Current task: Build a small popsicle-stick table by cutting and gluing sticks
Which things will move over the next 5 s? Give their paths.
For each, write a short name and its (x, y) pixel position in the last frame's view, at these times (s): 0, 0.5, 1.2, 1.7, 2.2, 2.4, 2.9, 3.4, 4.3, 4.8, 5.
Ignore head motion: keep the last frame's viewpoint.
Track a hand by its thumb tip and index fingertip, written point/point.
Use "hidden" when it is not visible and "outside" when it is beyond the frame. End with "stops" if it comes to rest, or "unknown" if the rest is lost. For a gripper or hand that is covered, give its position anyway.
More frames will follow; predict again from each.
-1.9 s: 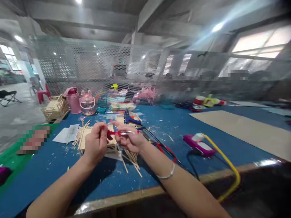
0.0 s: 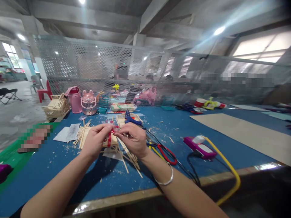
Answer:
clear plastic wrapper with red trim: (111, 134) (106, 122) (150, 158) hidden hidden hidden hidden hidden hidden hidden hidden
popsicle-stick table: (99, 137) (99, 137) (99, 137) (99, 137) (100, 138) (98, 137) (103, 142) stops
thin wooden stick: hidden hidden hidden hidden (127, 151) (132, 165) (156, 153) (112, 110) (104, 118) stops
left hand: (113, 126)/(114, 128) (96, 114)/(93, 119) (128, 176)/(137, 176) (70, 107)/(68, 114) (92, 129)/(91, 127) (90, 130)/(89, 126) (94, 132)/(93, 126) (76, 112)/(77, 110) (87, 119)/(89, 119) stops
right hand: (116, 134)/(117, 135) (119, 126)/(123, 130) (154, 139)/(154, 136) (128, 169)/(128, 168) (137, 156)/(139, 162) (142, 167)/(146, 175) (152, 153)/(159, 159) (126, 114)/(125, 116) (120, 117)/(120, 119) stops

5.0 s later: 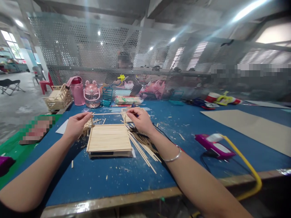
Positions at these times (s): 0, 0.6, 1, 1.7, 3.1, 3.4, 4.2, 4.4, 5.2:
thin wooden stick: (110, 114) (109, 114) (109, 114) (109, 114) (109, 114) (109, 114) (115, 117) (121, 120) (116, 121)
left hand: (93, 114)/(92, 114) (93, 114)/(92, 114) (92, 114)/(92, 114) (92, 115)/(92, 114) (93, 113)/(94, 116) (92, 113)/(93, 114) (109, 115)/(110, 105) (123, 121)/(120, 122) (112, 124)/(112, 124)
right hand: (128, 113)/(126, 114) (127, 114)/(124, 115) (126, 115)/(124, 114) (126, 116)/(124, 114) (127, 114)/(124, 115) (127, 114)/(124, 115) (125, 117)/(121, 117) (123, 121)/(117, 122) (150, 128)/(151, 128)

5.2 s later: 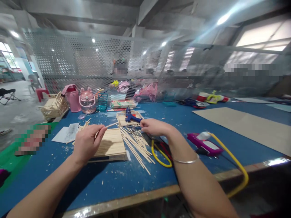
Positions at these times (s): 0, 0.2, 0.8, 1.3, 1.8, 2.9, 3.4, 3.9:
thin wooden stick: (109, 126) (114, 128) (125, 134) (124, 123) (106, 116) (110, 121) hidden hidden
blue-handled cutting pliers: (142, 126) (142, 108) (128, 108) (152, 114) (118, 123) (116, 125) (135, 114) (137, 130)
left hand: (105, 129)/(106, 129) (107, 131)/(110, 131) (119, 136)/(120, 145) (117, 127)/(120, 130) (103, 121)/(106, 127) (110, 126)/(110, 134) (110, 127)/(114, 129) (110, 132)/(115, 122)
right hand: (143, 130)/(143, 131) (147, 112)/(151, 113) (132, 124)/(133, 124) (132, 135)/(130, 118) (127, 136)/(116, 120) (125, 135)/(116, 124) (139, 126)/(134, 124) (140, 143)/(140, 133)

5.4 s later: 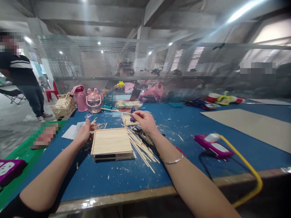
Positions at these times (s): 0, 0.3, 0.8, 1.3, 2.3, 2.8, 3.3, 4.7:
thin wooden stick: (115, 111) (112, 114) (110, 115) (111, 115) (111, 118) stops
left hand: (90, 118)/(96, 126) (91, 117)/(93, 118) (91, 116)/(94, 118) (88, 115)/(91, 116) (95, 120)/(95, 119) stops
right hand: (133, 114)/(132, 116) (130, 116)/(128, 117) (131, 115)/(129, 116) (130, 115)/(128, 115) (127, 116)/(125, 117) (126, 118)/(124, 119) stops

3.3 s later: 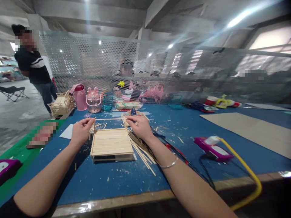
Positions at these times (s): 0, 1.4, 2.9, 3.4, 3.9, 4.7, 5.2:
blue-handled cutting pliers: hidden hidden hidden hidden hidden (147, 119) (128, 107)
left hand: (94, 119)/(94, 120) (96, 119)/(95, 120) (96, 120)/(94, 120) (96, 118)/(93, 106) (118, 125)/(117, 125) (113, 127)/(115, 124) (118, 130)/(121, 129)
right hand: (128, 120)/(125, 119) (126, 119)/(125, 121) (128, 119)/(124, 119) (128, 118)/(125, 118) (134, 122)/(132, 123) (150, 122)/(153, 124) (137, 115)/(137, 118)

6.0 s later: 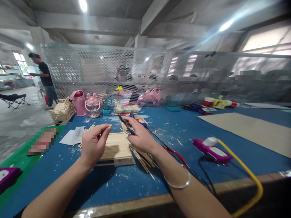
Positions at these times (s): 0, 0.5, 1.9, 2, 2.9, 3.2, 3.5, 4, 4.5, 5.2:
popsicle-stick table: (114, 148) (114, 148) (114, 148) (114, 148) (114, 148) (114, 148) (113, 146) (110, 136) stops
thin wooden stick: (110, 127) (110, 128) (110, 128) (110, 128) (111, 127) hidden hidden hidden (126, 144) (131, 143)
blue-handled cutting pliers: (127, 124) (120, 130) (119, 131) (119, 131) (129, 123) (146, 133) (142, 135) (148, 136) stops
left hand: (109, 129)/(111, 127) (110, 130)/(111, 127) (110, 131)/(112, 129) (111, 131)/(111, 129) (111, 129)/(112, 129) (121, 145)/(119, 144) (108, 154)/(111, 155) (109, 143)/(110, 143) (107, 118)/(123, 121) (119, 171)/(121, 172)
right hand: (130, 135)/(121, 121) (125, 139)/(114, 126) (125, 141)/(115, 128) (124, 141)/(115, 129) (133, 135)/(123, 130) (149, 143)/(147, 137) (143, 147)/(141, 133) (134, 160)/(138, 162) (121, 151)/(115, 142) (124, 154)/(127, 164)

